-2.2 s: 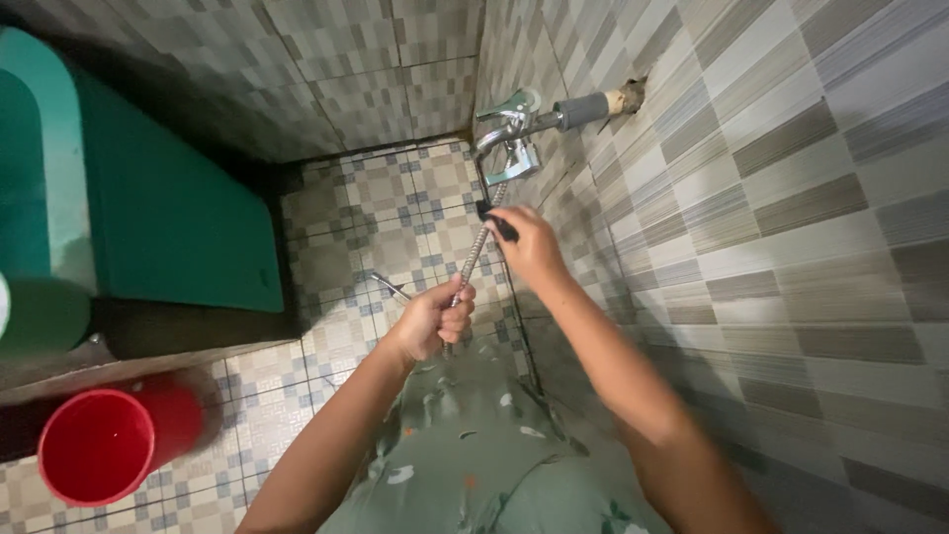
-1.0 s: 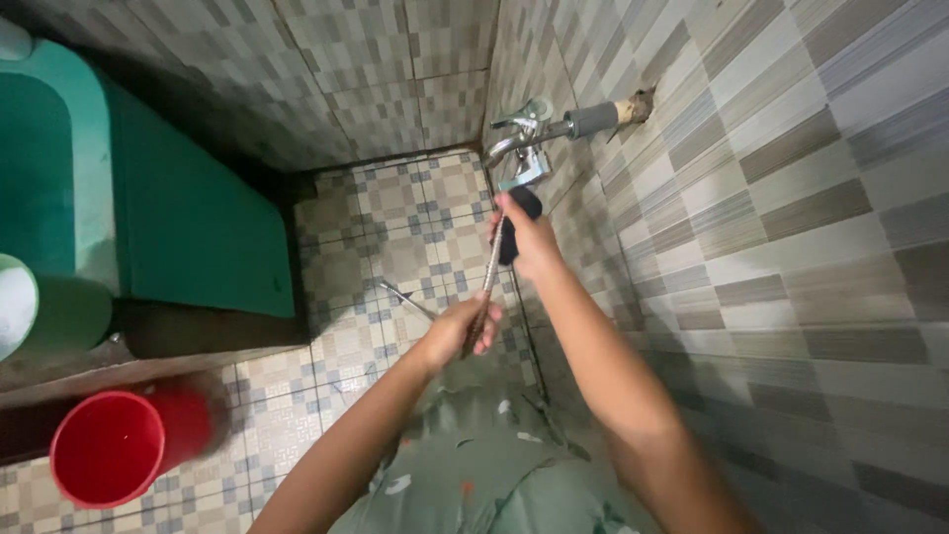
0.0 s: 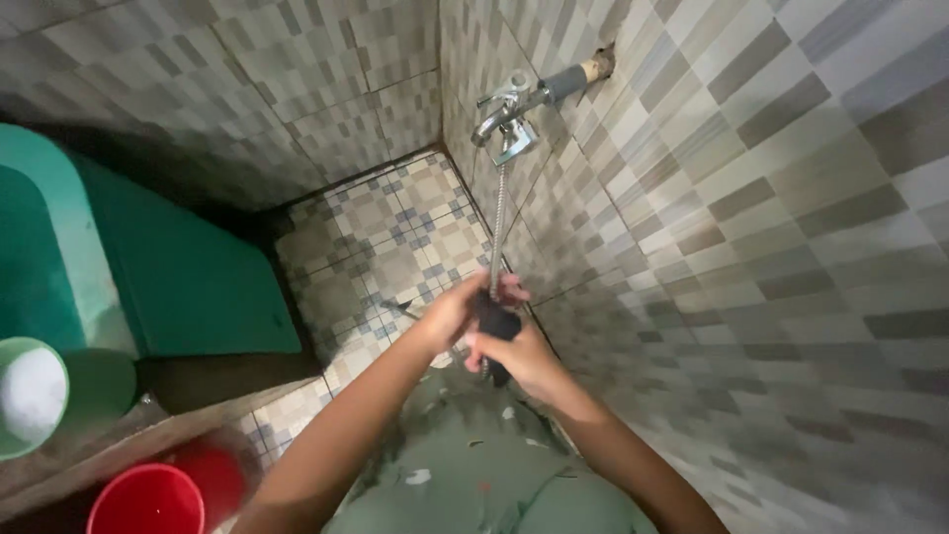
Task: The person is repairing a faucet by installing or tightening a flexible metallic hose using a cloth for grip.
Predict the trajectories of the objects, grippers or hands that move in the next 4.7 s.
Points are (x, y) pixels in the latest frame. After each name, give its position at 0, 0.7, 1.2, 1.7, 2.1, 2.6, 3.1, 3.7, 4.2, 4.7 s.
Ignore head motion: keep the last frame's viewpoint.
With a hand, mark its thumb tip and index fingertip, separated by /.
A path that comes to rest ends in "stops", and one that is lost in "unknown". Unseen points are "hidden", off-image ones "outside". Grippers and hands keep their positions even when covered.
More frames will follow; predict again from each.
flexible metal hose: (495, 264) (477, 273) (480, 290) (492, 248) (435, 274) (429, 267) (430, 289) (444, 286) (443, 293) (449, 298)
black cloth: (497, 323) (492, 274) (486, 267) (496, 330) (533, 344) (456, 247) (456, 277) (472, 263) (468, 275) (471, 279)
left hand: (477, 261)/(510, 288) (471, 299)/(486, 316) (489, 331)/(475, 324) (482, 256)/(510, 269) (426, 220)/(450, 227) (419, 284)/(432, 286) (420, 295)/(442, 285) (428, 301)/(455, 301) (447, 319)/(443, 311) (450, 322)/(446, 313)
right hand: (474, 339)/(476, 341) (513, 244)/(496, 259) (488, 231)/(474, 232) (485, 306)/(476, 309) (516, 336)/(503, 325) (441, 246)/(447, 236) (442, 266)/(444, 260) (461, 252)/(464, 246) (453, 271)/(455, 265) (456, 274)/(458, 267)

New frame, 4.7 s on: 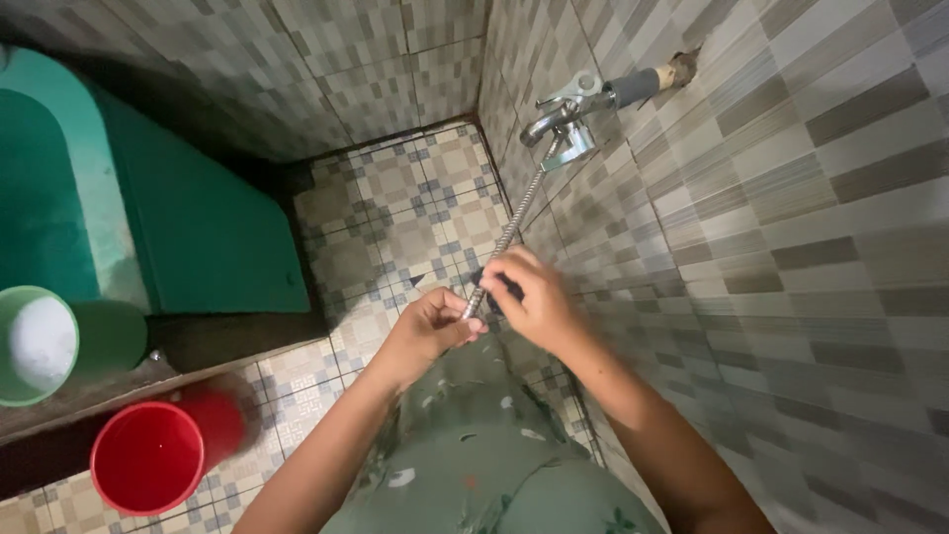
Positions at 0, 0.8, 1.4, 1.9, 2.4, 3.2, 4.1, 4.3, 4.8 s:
flexible metal hose: (474, 301) (475, 304) (486, 282) (475, 281) (461, 278) (485, 283) (504, 303) (541, 230) (512, 303)
black cloth: (501, 286) (503, 292) (519, 259) (509, 276) (481, 269) (481, 317) (530, 252) (529, 289) (553, 349)
left hand: (473, 325)/(470, 314) (477, 326)/(471, 316) (472, 318)/(474, 314) (456, 294)/(468, 318) (446, 294)/(457, 326) (472, 322)/(472, 304) (476, 310)/(483, 311) (464, 278)/(483, 280) (503, 266)/(526, 287)
right hand: (486, 279)/(489, 271) (487, 292)/(488, 284) (506, 253)/(507, 248) (488, 266)/(493, 261) (484, 224)/(487, 204) (510, 253)/(488, 248) (556, 211)/(531, 231) (555, 247)/(528, 271) (531, 340)/(532, 323)

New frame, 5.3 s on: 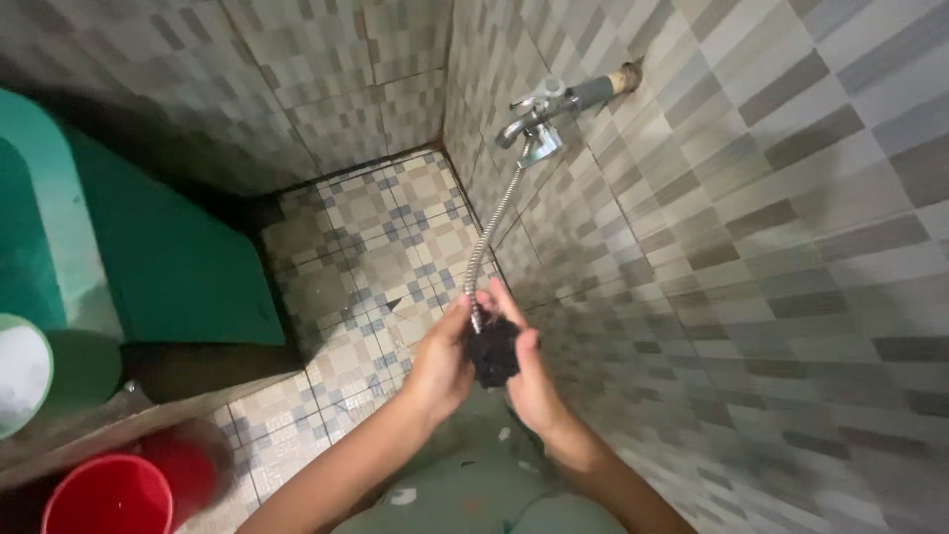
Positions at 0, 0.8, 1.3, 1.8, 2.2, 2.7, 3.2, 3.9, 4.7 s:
flexible metal hose: (473, 282) (482, 265) (454, 342) (455, 356) (458, 355) (459, 357) (467, 387) (478, 288) (457, 326)
black cloth: (494, 350) (474, 326) (462, 314) (466, 340) (473, 326) (473, 343) (485, 355) (479, 349) (479, 297)
left hand: (462, 295)/(483, 298) (453, 347)/(471, 352) (448, 364)/(462, 371) (451, 371)/(462, 377) (463, 381)/(459, 375) (452, 369)/(455, 365) (458, 370)/(478, 376) (475, 371)/(466, 363) (445, 354)/(452, 356)
right hand: (531, 328)/(501, 283) (469, 331)/(470, 301) (454, 320)/(449, 299) (456, 347)/(451, 327) (461, 343)/(457, 325) (462, 355)/(457, 331) (474, 364)/(469, 341) (471, 353)/(465, 332) (464, 312)/(464, 298)

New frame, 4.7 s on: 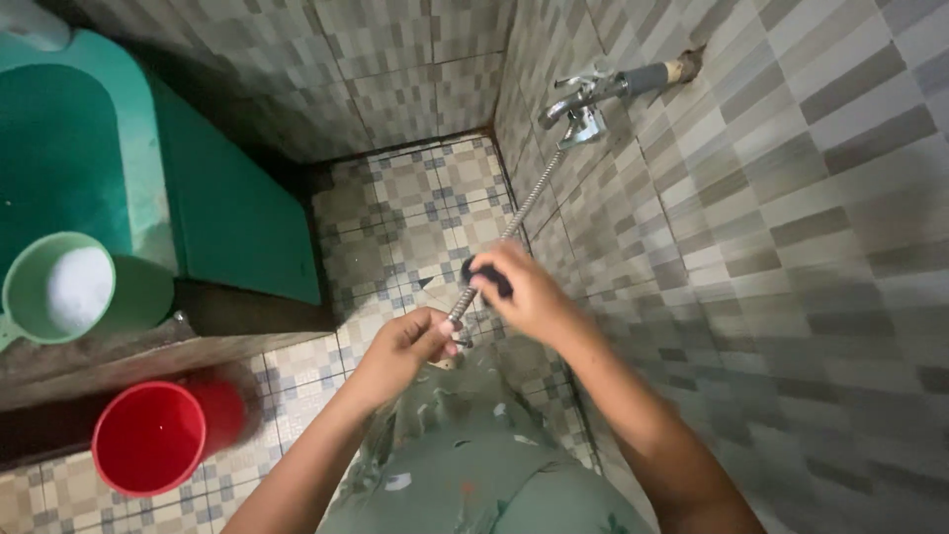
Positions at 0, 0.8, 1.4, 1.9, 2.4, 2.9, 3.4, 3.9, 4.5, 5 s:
flexible metal hose: (463, 303) (448, 296) (438, 298) (438, 295) (466, 263) (442, 296) (469, 257) (451, 299) stops
black cloth: (488, 276) (475, 272) (462, 281) (467, 271) (541, 180) (470, 273) (454, 300) (477, 275) (476, 282) (475, 285)
left hand: (447, 329)/(455, 333) (430, 317)/(448, 337) (420, 305)/(435, 330) (417, 305)/(431, 330) (417, 319)/(434, 345) (426, 320)/(440, 344) (437, 323)/(435, 329) (446, 326)/(444, 328) stops
right hand: (471, 289)/(473, 276) (463, 278)/(467, 262) (446, 293)/(449, 275) (458, 269)/(461, 255) (533, 175)/(541, 164) (459, 275)/(464, 260) (446, 309)/(444, 284) (469, 274)/(471, 257) (466, 283)/(468, 266) (465, 287)/(467, 267)

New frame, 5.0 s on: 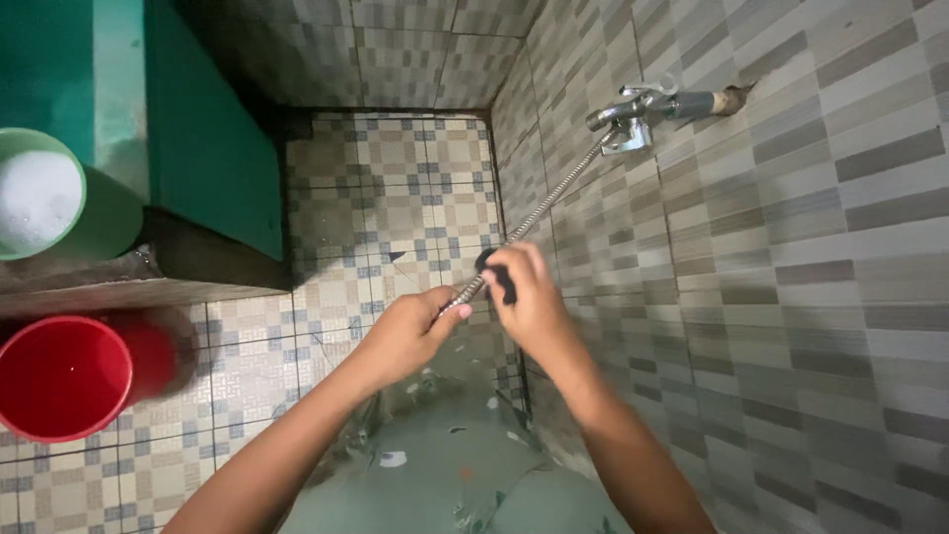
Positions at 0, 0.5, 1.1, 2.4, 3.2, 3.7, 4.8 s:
flexible metal hose: (469, 291) (473, 292) (468, 297) (473, 291) (504, 319) (567, 250) (493, 240)
black cloth: (498, 276) (495, 283) (492, 290) (503, 271) (547, 277) (597, 305) (588, 324)
left hand: (468, 310)/(451, 319) (466, 306)/(459, 316) (462, 310)/(462, 318) (463, 323)/(448, 313) (475, 267)/(498, 280) (564, 188)/(574, 196) (397, 94)/(421, 114)
right hand: (487, 276)/(495, 257) (484, 288)/(488, 264) (478, 294)/(484, 272) (492, 270)/(498, 257) (529, 270)/(523, 271) (566, 309)/(555, 315) (546, 348)/(561, 345)

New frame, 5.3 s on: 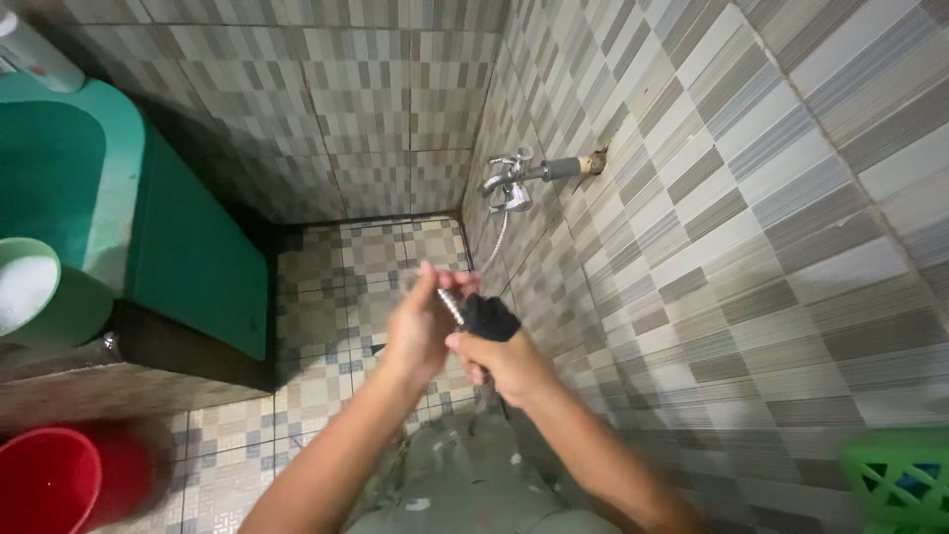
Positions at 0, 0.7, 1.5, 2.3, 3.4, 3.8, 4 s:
flexible metal hose: (449, 304) (409, 259) (395, 276) (436, 315) (316, 288) (410, 322) (476, 380)
black cloth: (489, 319) (530, 316) (489, 333) (472, 322) (546, 361) (489, 324) (452, 314)
left hand: (425, 266)/(460, 281) (286, 233)/(336, 233) (279, 167)/(314, 183) (380, 240)/(405, 254) (109, 230)/(142, 219) (378, 326)/(321, 273) (444, 350)/(446, 283)
right hand: (456, 344)/(458, 321) (494, 343)/(508, 344) (459, 358)/(473, 355) (438, 345)/(452, 350) (515, 390)/(525, 393) (458, 352)/(478, 358) (422, 345)/(435, 348)

